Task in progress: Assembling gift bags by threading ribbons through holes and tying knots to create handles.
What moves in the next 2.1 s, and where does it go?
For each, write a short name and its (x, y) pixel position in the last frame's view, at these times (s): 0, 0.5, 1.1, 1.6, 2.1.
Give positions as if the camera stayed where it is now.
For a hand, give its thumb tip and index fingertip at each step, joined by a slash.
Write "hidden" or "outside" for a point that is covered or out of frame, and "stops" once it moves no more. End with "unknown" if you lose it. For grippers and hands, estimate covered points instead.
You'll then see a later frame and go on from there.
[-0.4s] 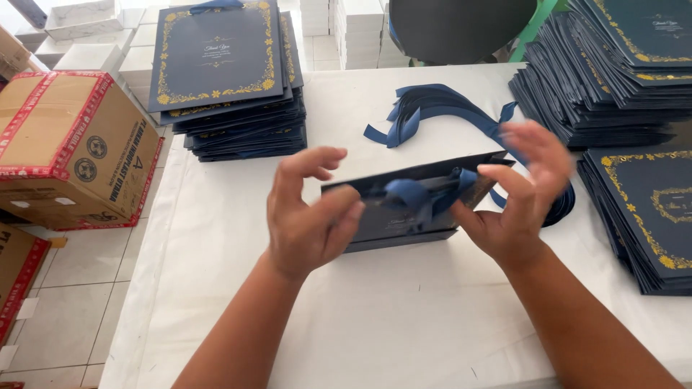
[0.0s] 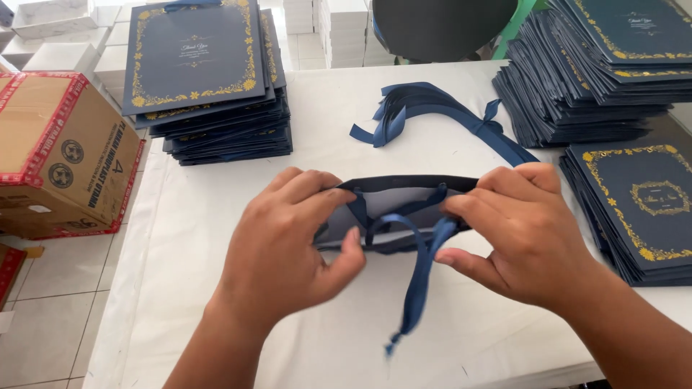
navy gift bag with ribbon handles: (398, 214) (392, 231) (392, 238) (401, 217) (381, 178)
left hand: (354, 231)/(354, 197) (367, 264)/(356, 207) (373, 272)/(362, 223) (376, 230)/(357, 206) (313, 163)/(296, 157)
right hand: (438, 256)/(448, 213) (438, 253)/(431, 263) (397, 271)/(418, 283) (408, 298)/(424, 226) (548, 154)/(471, 163)

